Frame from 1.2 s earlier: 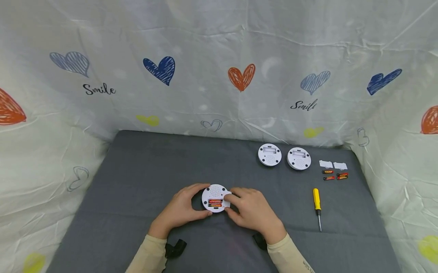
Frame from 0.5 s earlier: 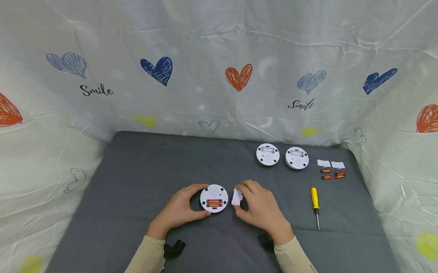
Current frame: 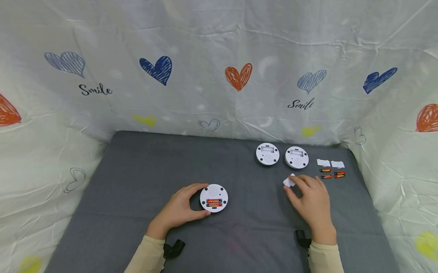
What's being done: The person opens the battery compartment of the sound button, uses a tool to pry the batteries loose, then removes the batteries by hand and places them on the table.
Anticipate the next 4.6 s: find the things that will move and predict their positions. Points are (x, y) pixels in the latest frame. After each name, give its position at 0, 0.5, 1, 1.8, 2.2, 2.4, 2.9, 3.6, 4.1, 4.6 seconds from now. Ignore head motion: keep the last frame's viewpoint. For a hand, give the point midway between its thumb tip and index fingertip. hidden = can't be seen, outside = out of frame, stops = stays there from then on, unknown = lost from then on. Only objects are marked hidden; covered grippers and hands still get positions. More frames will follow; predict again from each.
white battery cover: (289, 181) (329, 185) (335, 186) stops
yellow-handled screwdriver: (315, 206) (315, 206) (315, 206) (315, 206) (315, 206) (315, 206) (315, 202) (317, 198) (305, 189) (269, 190)
right hand: (273, 181) (312, 186) (317, 187) (315, 187) (316, 186) (308, 186) (295, 193) (298, 191) (287, 185) (258, 187)

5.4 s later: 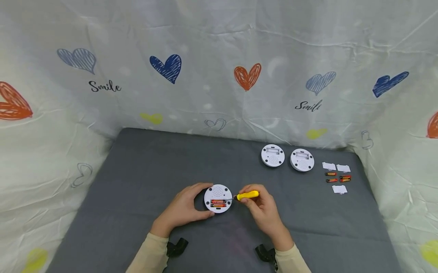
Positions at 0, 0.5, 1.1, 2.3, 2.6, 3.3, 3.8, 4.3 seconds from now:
yellow-handled screwdriver: (240, 197) (238, 198) (238, 198) (245, 194) (246, 194) (244, 195) (245, 195) (253, 194)
right hand: (229, 194) (227, 196) (226, 196) (238, 187) (239, 187) (237, 189) (236, 190) (244, 188)

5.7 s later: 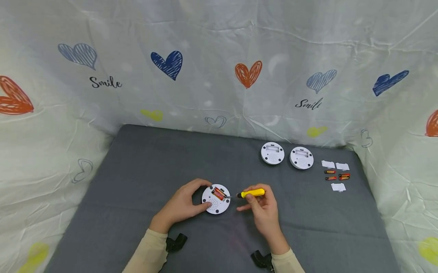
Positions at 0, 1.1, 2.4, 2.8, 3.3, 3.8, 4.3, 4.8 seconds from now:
yellow-handled screwdriver: (244, 194) (235, 194) (242, 190) (244, 190) (246, 190) (273, 187) (303, 196) (314, 206)
right hand: (234, 191) (222, 192) (236, 186) (238, 186) (241, 180) (263, 178) (285, 185) (292, 194)

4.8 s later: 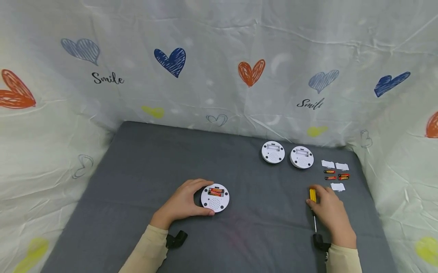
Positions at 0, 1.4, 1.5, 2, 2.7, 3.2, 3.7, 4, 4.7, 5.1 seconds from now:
orange and black battery: (216, 190) (218, 190) (218, 190) (219, 189) (221, 191) (221, 192) (223, 192) (224, 195) (253, 189) (295, 186)
right hand: (292, 193) (233, 188) (220, 189) (206, 190) (209, 193) (211, 196) (213, 202) (214, 205) (235, 197) (274, 190)

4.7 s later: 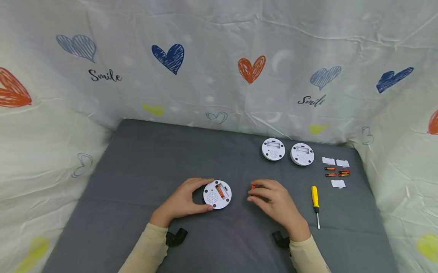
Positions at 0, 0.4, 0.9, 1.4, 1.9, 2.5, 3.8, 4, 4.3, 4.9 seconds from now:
orange and black battery: (253, 187) (295, 184) hidden hidden hidden hidden (343, 193) stops
right hand: (235, 195) (275, 188) (319, 188) (323, 193) (323, 189) (321, 191) (227, 187) (214, 187) (207, 189) (206, 193)

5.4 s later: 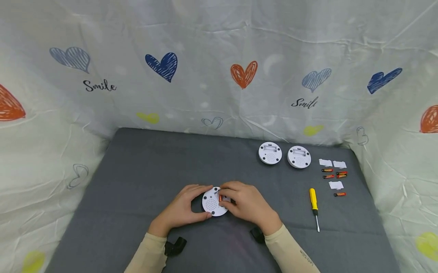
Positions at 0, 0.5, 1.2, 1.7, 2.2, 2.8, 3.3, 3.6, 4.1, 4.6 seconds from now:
orange and black battery: (220, 199) (219, 199) (221, 197) (260, 190) (309, 193) (340, 200) (344, 202) stops
right hand: (206, 197) (205, 197) (206, 194) (245, 188) (292, 191) (322, 198) (324, 199) (323, 198) (323, 197) (295, 189)

